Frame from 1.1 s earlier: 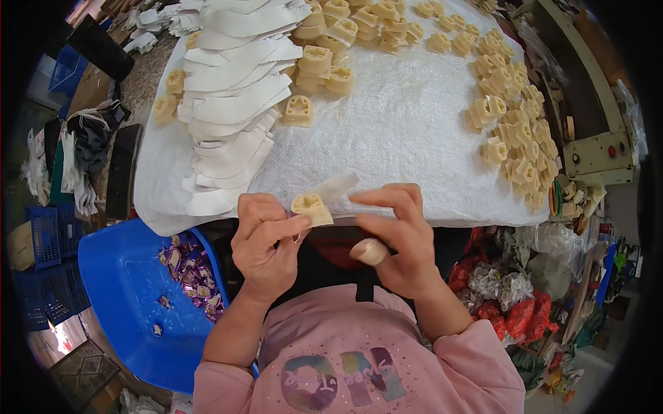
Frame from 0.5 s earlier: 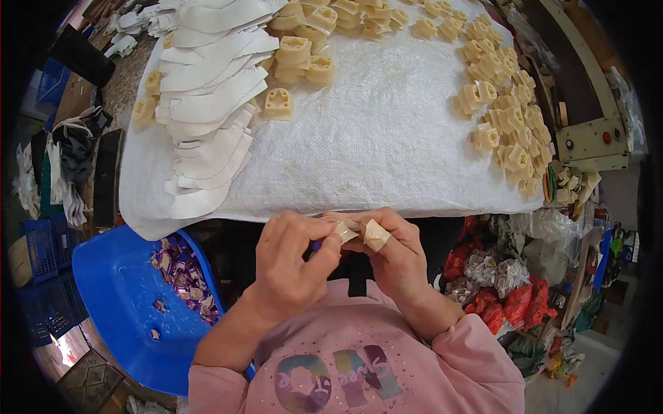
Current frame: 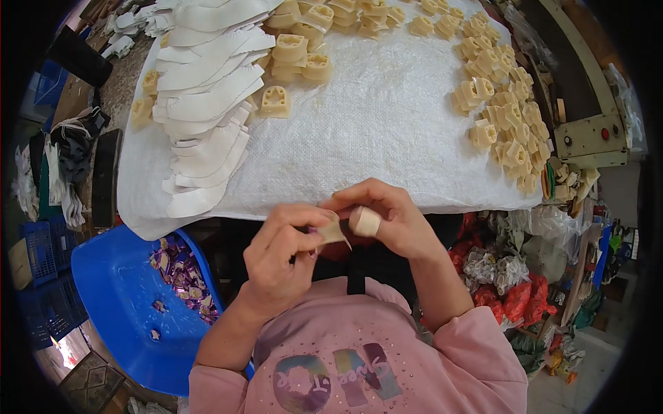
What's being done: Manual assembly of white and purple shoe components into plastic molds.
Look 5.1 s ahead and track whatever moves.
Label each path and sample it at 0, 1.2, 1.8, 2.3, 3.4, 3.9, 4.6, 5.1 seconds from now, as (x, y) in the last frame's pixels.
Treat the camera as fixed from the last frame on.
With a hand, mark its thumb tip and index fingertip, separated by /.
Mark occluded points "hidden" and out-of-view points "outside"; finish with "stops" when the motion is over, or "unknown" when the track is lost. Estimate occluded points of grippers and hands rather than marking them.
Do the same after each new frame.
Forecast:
beige plastic heel block: (331, 230) (344, 222) (344, 219) (344, 239) (321, 205) (336, 219) (336, 223) (327, 217)
metallic purple strip with white backing: (329, 219) (329, 220) (326, 225) (327, 232) (304, 200) (334, 215) (335, 217) (327, 212)
left hand: (318, 233)/(313, 238) (342, 225)/(335, 215) (316, 233)/(316, 178) (316, 238)/(327, 172) (293, 199)/(302, 157) (336, 233)/(329, 193) (358, 229)/(331, 205) (349, 214)/(317, 204)
right hand: (349, 214)/(334, 196) (346, 218)/(350, 208) (351, 234)/(349, 187) (332, 211)/(317, 205) (340, 209)/(333, 177) (359, 182)/(342, 196) (350, 197)/(334, 197) (341, 202)/(325, 193)

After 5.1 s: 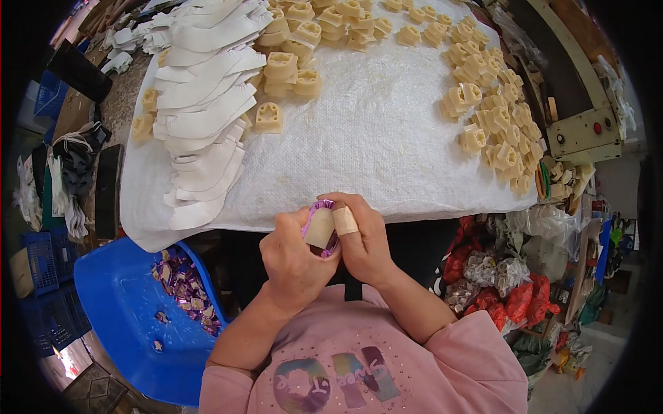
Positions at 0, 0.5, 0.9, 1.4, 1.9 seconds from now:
beige plastic heel block: (320, 228) (320, 226) (297, 233) (171, 290) hidden
metallic purple strip with white backing: (320, 223) (319, 223) (296, 229) (170, 287) hidden
left hand: (342, 223)/(310, 215) (333, 247)/(327, 234) (302, 247)/(297, 231) (175, 288)/(164, 279) (230, 234)/(226, 219)
right hand: (333, 212)/(318, 205) (331, 231)/(324, 209) (291, 237)/(311, 224) (256, 177)/(233, 165) (266, 144)/(245, 137)

